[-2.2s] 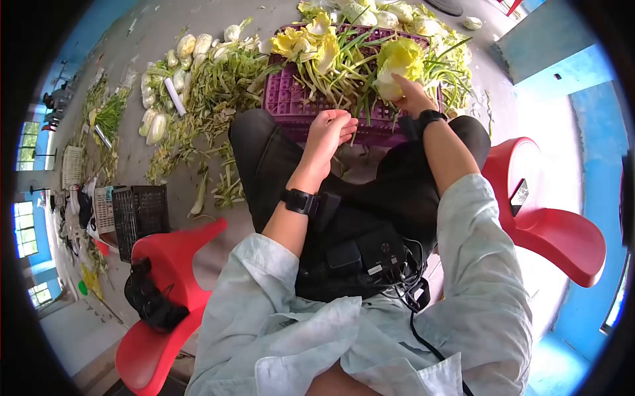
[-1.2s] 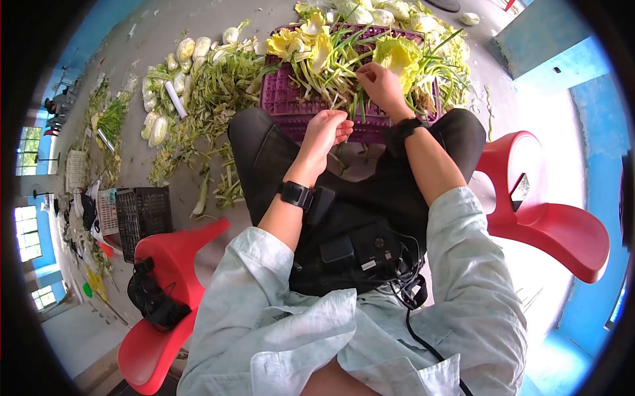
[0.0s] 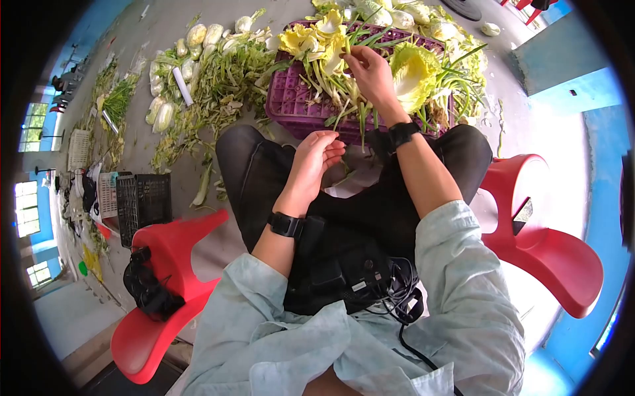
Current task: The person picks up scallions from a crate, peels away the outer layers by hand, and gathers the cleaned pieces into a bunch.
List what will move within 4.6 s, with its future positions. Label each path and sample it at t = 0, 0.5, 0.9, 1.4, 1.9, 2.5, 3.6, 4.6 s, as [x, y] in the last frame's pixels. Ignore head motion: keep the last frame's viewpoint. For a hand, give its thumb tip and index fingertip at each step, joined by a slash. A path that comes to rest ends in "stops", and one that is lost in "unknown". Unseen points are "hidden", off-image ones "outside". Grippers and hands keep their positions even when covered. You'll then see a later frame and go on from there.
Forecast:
pale green scallion: [350, 65] [363, 99] [382, 120] [378, 128] [373, 123] [370, 120] [339, 114] [338, 135]
left hand: [330, 135]/[337, 135] [343, 126]/[345, 121] [370, 141]/[375, 132] [371, 140]/[379, 130] [367, 138]/[373, 124] [370, 141]/[370, 132] [356, 135]/[350, 131] [347, 134]/[345, 125]
right hand: [347, 57]/[348, 53] [373, 69]/[366, 71] [397, 86]/[391, 87] [383, 101]/[376, 101] [374, 96]/[369, 96] [366, 104]/[363, 101] [366, 121]/[366, 111] [361, 133]/[357, 121]

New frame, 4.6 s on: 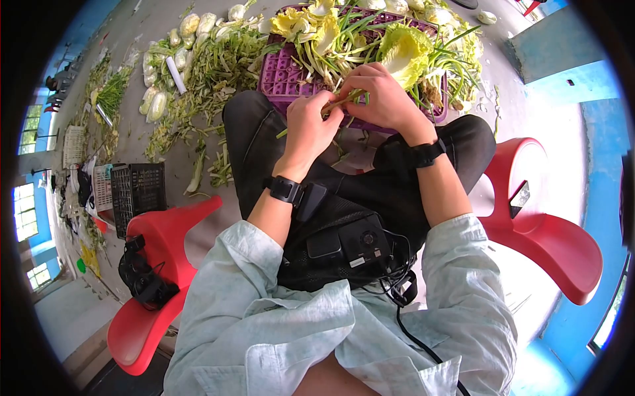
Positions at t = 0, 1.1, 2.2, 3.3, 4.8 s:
pale green scallion: [327, 108] [329, 109] [334, 93] [339, 90] [352, 70]
left hand: [337, 107]/[335, 98] [340, 105]/[338, 100] [318, 84]/[324, 80] [341, 96]/[339, 85] [344, 95]/[342, 88]
right hand: [351, 105]/[346, 94] [353, 106]/[350, 96] [351, 97]/[351, 88] [344, 93]/[343, 82] [365, 57]/[357, 53]

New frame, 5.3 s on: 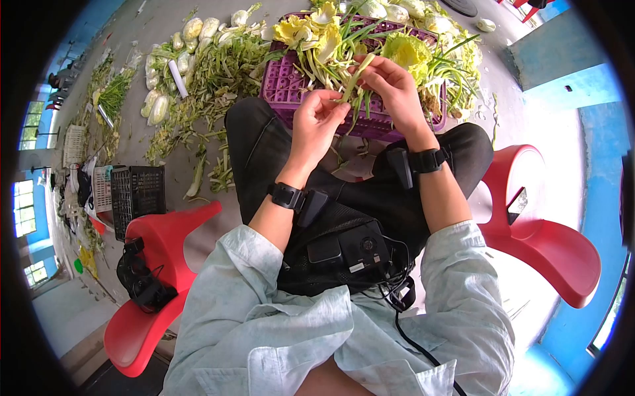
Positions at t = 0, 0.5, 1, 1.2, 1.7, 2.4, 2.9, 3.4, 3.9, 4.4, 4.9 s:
pale green scallion: [354, 79] [353, 80] [352, 81] [352, 82] [350, 86] [334, 83] [330, 106] [334, 111] [333, 111] [335, 108] [326, 104]
pale green scallion: hidden hidden hidden hidden hidden hidden hidden hidden [366, 83] [386, 61] [358, 92]
left hand: [347, 107]/[343, 99] [346, 107]/[339, 99] [346, 108]/[337, 99] [344, 106]/[336, 97] [341, 104]/[335, 97] [320, 94]/[316, 91] [316, 94]/[315, 93] [321, 95]/[321, 95] [320, 93]/[318, 96] [320, 93]/[322, 91] [323, 93]/[326, 84]
right hand: [367, 69]/[357, 63] [365, 72]/[355, 64] [360, 79]/[351, 67] [365, 75]/[357, 63] [362, 80]/[354, 71] [381, 67]/[374, 69] [361, 104]/[358, 90] [353, 104]/[354, 89] [361, 84]/[369, 80] [399, 59]/[406, 53] [377, 69]/[370, 58]

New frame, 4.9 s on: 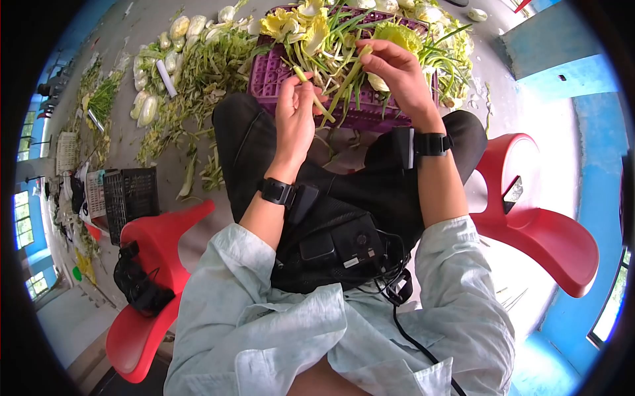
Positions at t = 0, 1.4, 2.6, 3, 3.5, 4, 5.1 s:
pale green scallion: [314, 96] [323, 93] [302, 104] [303, 104] [312, 98] stops
pale green scallion: [346, 82] [337, 102] [330, 102] [328, 99] [333, 89] [330, 95] [330, 97]
left hand: [310, 84]/[314, 76] [339, 103]/[337, 90] [332, 95]/[332, 92] [331, 93]/[333, 91] [334, 96]/[334, 88] [327, 98]/[324, 86] [330, 95]/[324, 87]
right hand: [366, 58]/[358, 47] [344, 75]/[339, 71] [334, 87]/[331, 80] [334, 85]/[332, 78] [338, 83]/[335, 73] [334, 103]/[327, 89] [330, 99]/[327, 91]

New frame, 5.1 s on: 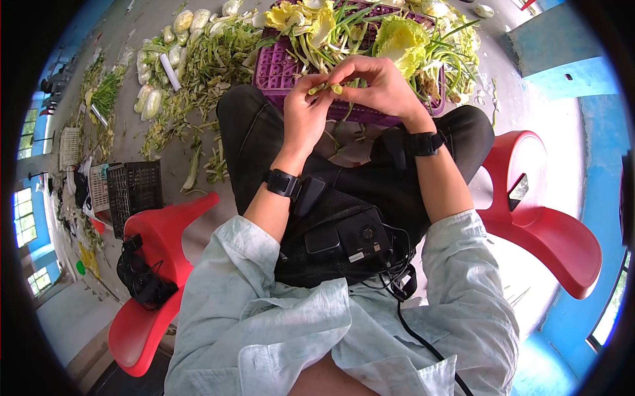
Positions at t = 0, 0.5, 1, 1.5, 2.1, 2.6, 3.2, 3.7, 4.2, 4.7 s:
pale green scallion: [316, 89] [318, 90] [319, 90] [319, 89] [322, 90] [324, 93] [322, 91] [321, 80] [341, 75] [331, 73]
pale green scallion: [336, 89] [337, 89] [338, 90] [333, 88] [335, 90] [336, 92] [336, 87] [341, 80] [349, 81] [337, 77]
left hand: [336, 88]/[330, 79] [337, 88]/[331, 80] [338, 88]/[332, 81] [333, 89]/[333, 80] [336, 89]/[334, 78] [338, 90]/[336, 78] [337, 91]/[333, 81] [335, 88]/[333, 75] [344, 92]/[345, 78] [336, 87]/[332, 75]
right hand: [337, 91]/[334, 83] [337, 91]/[334, 84] [338, 91]/[336, 84] [339, 92]/[333, 82] [341, 92]/[335, 84] [339, 94]/[337, 86] [339, 92]/[339, 80] [341, 73]/[342, 67] [353, 55]/[350, 47] [345, 73]/[337, 62]

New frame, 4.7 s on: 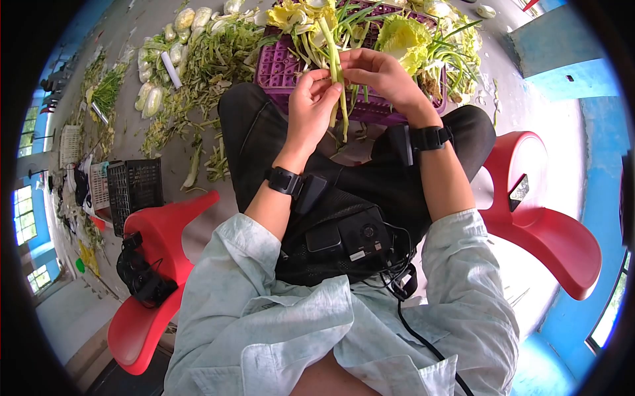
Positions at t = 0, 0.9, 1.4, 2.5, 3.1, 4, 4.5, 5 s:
pale green scallion: [333, 71] [328, 77] [339, 72] [335, 74] [314, 74] [317, 71] [318, 73] [328, 79]
pale green scallion: [339, 75] [347, 68] [344, 72] [342, 71] [318, 66] [321, 61] [323, 63] [340, 68]
scallion with wilted leaf: hidden hidden hidden hidden hidden [363, 59] [351, 76] [350, 88]
left hand: [338, 85]/[334, 73] [329, 82]/[336, 77] [337, 84]/[343, 79] [341, 90]/[349, 88] [322, 85]/[328, 77] [325, 85]/[330, 78] [328, 84]/[333, 76] [342, 89]/[348, 80]
right hand: [347, 71]/[340, 60] [352, 68]/[344, 60] [343, 75]/[339, 73] [343, 82]/[342, 71] [364, 59]/[362, 53] [357, 38]/[364, 35] [360, 48]/[357, 41] [368, 40]/[363, 41]

